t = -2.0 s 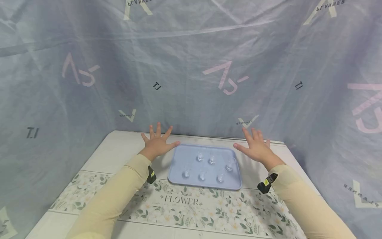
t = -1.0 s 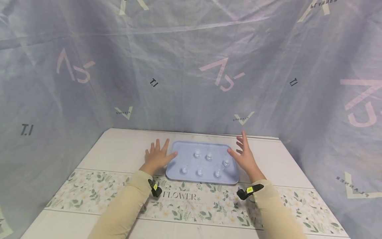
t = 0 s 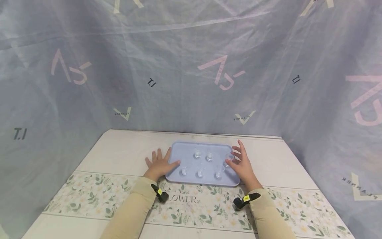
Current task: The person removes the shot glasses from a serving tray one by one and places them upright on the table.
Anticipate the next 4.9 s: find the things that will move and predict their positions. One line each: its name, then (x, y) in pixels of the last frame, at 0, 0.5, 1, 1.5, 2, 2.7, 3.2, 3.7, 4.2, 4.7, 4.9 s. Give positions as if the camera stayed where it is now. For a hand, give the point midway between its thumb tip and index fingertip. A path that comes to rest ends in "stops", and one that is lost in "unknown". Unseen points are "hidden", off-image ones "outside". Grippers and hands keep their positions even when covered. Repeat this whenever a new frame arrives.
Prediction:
clear shot glass: (228, 161) (228, 161) (228, 161) (229, 161) (228, 161) (234, 159) (242, 158) (245, 158) (244, 154) (242, 152) (241, 151)
right hand: (233, 151) (233, 151) (233, 153) (232, 153) (232, 152) (238, 150) (246, 149) (250, 149) (248, 146) (246, 143) (244, 143)

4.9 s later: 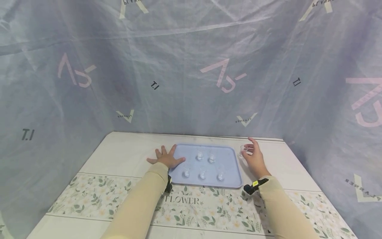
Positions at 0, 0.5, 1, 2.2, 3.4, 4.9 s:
clear shot glass: (221, 175) (221, 175) (221, 175) (221, 175) (222, 174) (229, 170)
right hand: (246, 145) (245, 144) (245, 147) (241, 142) (224, 166) (232, 160)

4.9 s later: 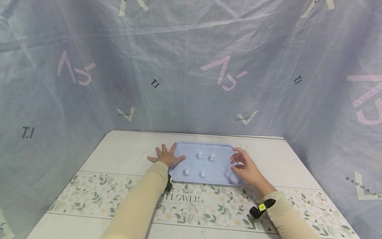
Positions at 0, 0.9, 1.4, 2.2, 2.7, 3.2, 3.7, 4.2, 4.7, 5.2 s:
clear shot glass: (230, 169) (243, 166) (248, 164) (253, 160) (254, 156) (254, 153) stops
right hand: (233, 158) (246, 157) (252, 157) (258, 152) (259, 148) (259, 146) (260, 145) (259, 146) (259, 147) (258, 142)

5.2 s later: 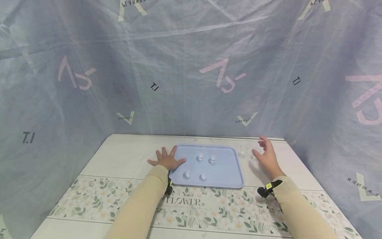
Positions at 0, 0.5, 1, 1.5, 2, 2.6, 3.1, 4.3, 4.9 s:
right hand: (258, 144) (250, 141) (241, 141) (233, 143) (226, 145) (220, 148) (217, 149) stops

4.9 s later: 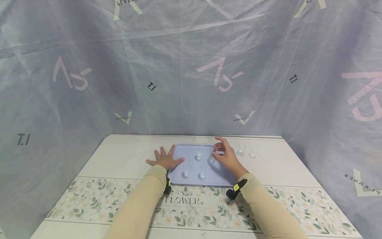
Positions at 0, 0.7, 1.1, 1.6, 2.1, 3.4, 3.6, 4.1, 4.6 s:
clear shot glass: (213, 157) (219, 157) (225, 157) (230, 157) (234, 158) (242, 158) stops
right hand: (214, 146) (221, 146) (227, 146) (232, 146) (236, 146) (245, 147) (245, 148) stops

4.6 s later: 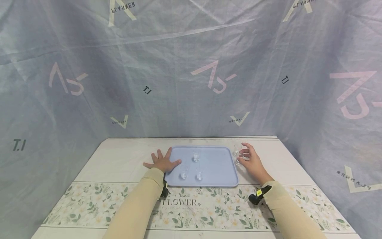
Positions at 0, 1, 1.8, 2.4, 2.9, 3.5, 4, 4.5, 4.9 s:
right hand: (241, 151) (242, 149) (238, 146) (226, 150) (216, 154) (205, 162) (200, 166) stops

